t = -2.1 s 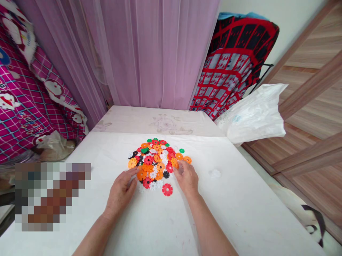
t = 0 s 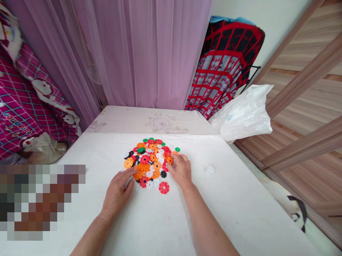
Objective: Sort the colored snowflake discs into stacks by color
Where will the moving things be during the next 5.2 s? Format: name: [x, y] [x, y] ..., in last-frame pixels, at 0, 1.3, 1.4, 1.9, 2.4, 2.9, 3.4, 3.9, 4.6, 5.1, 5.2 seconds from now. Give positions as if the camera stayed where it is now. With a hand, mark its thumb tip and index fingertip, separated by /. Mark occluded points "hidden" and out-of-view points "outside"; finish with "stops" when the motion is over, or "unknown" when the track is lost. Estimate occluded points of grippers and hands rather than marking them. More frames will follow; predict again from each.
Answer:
orange snowflake disc: [170, 160] [179, 170] [179, 170] [179, 171] [181, 170] [181, 175] [180, 176] [180, 174] [184, 156] stops
right hand: [169, 164]/[170, 156] [181, 173]/[176, 167] [180, 174]/[177, 167] [178, 175]/[178, 165] [181, 172]/[181, 164] [182, 173]/[179, 174] [180, 182]/[180, 172] [181, 176]/[181, 171] [183, 160]/[185, 157] [176, 158]/[175, 154] [175, 158]/[174, 154]

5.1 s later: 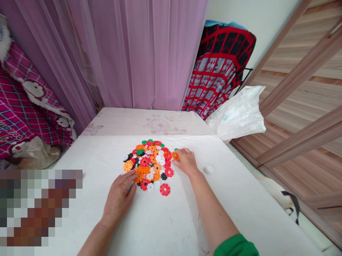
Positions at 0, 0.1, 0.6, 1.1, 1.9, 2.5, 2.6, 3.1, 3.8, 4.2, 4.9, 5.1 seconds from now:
orange snowflake disc: [175, 156] [175, 155] [186, 149] [183, 157] stops
red snowflake disc: [169, 173] [169, 173] [169, 173] [169, 173] [169, 172] [170, 179] [166, 188] [166, 188] [183, 179] stops
red snowflake disc: [165, 190] [165, 190] [165, 190] [165, 190] [165, 190] [165, 190] [165, 190] [166, 190] [183, 181] [182, 180] hidden hidden
white snowflake disc: hidden hidden hidden hidden hidden hidden hidden hidden [170, 173] [170, 173] [171, 173] [179, 169]
right hand: [176, 160]/[174, 155] [175, 159]/[173, 155] [183, 153]/[183, 148] [183, 160]/[182, 154] [170, 177]/[169, 171] [169, 184]/[169, 175] [167, 190]/[165, 182] [168, 193]/[164, 183] [185, 183]/[179, 178] [179, 178]/[176, 174] [171, 176]/[168, 171] [180, 172]/[178, 166]

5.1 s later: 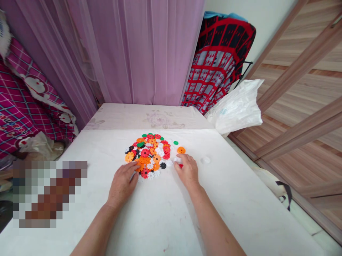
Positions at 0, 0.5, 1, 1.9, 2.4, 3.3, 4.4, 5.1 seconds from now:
red snowflake disc: [181, 166] [181, 166] [181, 166] [181, 166] [181, 166] [180, 169] [166, 177] [166, 177]
white snowflake disc: [177, 160] [197, 168] [183, 165] [196, 163] [196, 163] hidden hidden hidden
white snowflake disc: [169, 164] [169, 164] [169, 164] [169, 164] [169, 164] [169, 164] [172, 163] [198, 164]
right hand: [178, 163]/[177, 158] [197, 168]/[194, 169] [183, 166]/[181, 161] [194, 163]/[193, 160] [195, 162]/[194, 159] [181, 167]/[179, 167] [173, 165]/[173, 161] [195, 164]/[197, 161]

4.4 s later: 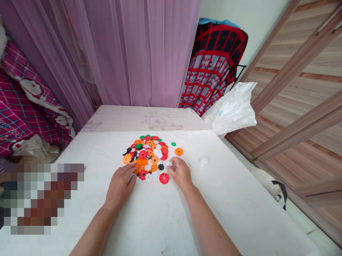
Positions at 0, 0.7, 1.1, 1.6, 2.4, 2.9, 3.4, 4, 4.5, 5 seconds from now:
white snowflake disc: [169, 164] [195, 165] [194, 166] [193, 165] [193, 165] [193, 165] [193, 165] [193, 165] hidden hidden
white snowflake disc: hidden hidden hidden hidden [149, 178] [149, 178] [149, 178] [149, 177] [165, 166] [186, 173]
left hand: [135, 175]/[138, 169] [135, 174]/[138, 168] [135, 173]/[138, 167] [133, 175]/[137, 167] [133, 185]/[138, 178] [133, 186]/[138, 179] [139, 180]/[141, 171] [131, 175]/[134, 169] stops
right hand: [171, 167]/[171, 162] [193, 164]/[194, 162] [192, 165]/[192, 163] [161, 167]/[161, 163] [164, 177]/[162, 170] [163, 180]/[161, 173] [166, 177]/[163, 176] [148, 179]/[149, 176] [165, 168]/[163, 167] [184, 174]/[183, 168]

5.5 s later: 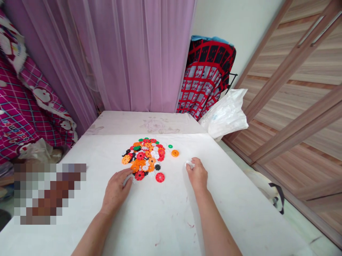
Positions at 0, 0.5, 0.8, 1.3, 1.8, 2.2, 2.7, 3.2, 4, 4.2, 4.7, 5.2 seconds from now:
black snowflake disc: [158, 167] [158, 167] [158, 167] [159, 165] [178, 145] stops
white snowflake disc: hidden hidden hidden hidden [156, 165] [156, 165] [156, 165] [157, 164] [190, 163] stops
right hand: [189, 165]/[191, 160] [187, 165]/[187, 161] [168, 169]/[165, 169] [160, 167]/[160, 166] [181, 144]/[178, 145] [182, 145]/[179, 146] [180, 145]/[177, 145] [157, 167]/[156, 163] [190, 163]/[189, 159] [190, 164]/[188, 160] [168, 168]/[166, 166] [152, 177]/[152, 172]

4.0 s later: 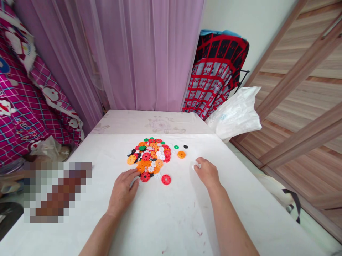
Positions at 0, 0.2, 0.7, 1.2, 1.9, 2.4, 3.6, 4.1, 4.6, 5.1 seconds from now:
red snowflake disc: [166, 179] [166, 179] [166, 179] [166, 179] [166, 179] [166, 179] [166, 179] [167, 179] [172, 168] hidden
white snowflake disc: [158, 176] [158, 176] [158, 176] [158, 175] [192, 167] [197, 166] stops
right hand: [197, 165]/[196, 161] [197, 166]/[195, 162] [175, 169]/[172, 168] [158, 178]/[157, 173] [190, 167]/[191, 164] [196, 165]/[197, 162] [195, 167]/[195, 162] [168, 186]/[165, 178] [173, 171]/[171, 168] [162, 169]/[162, 165]

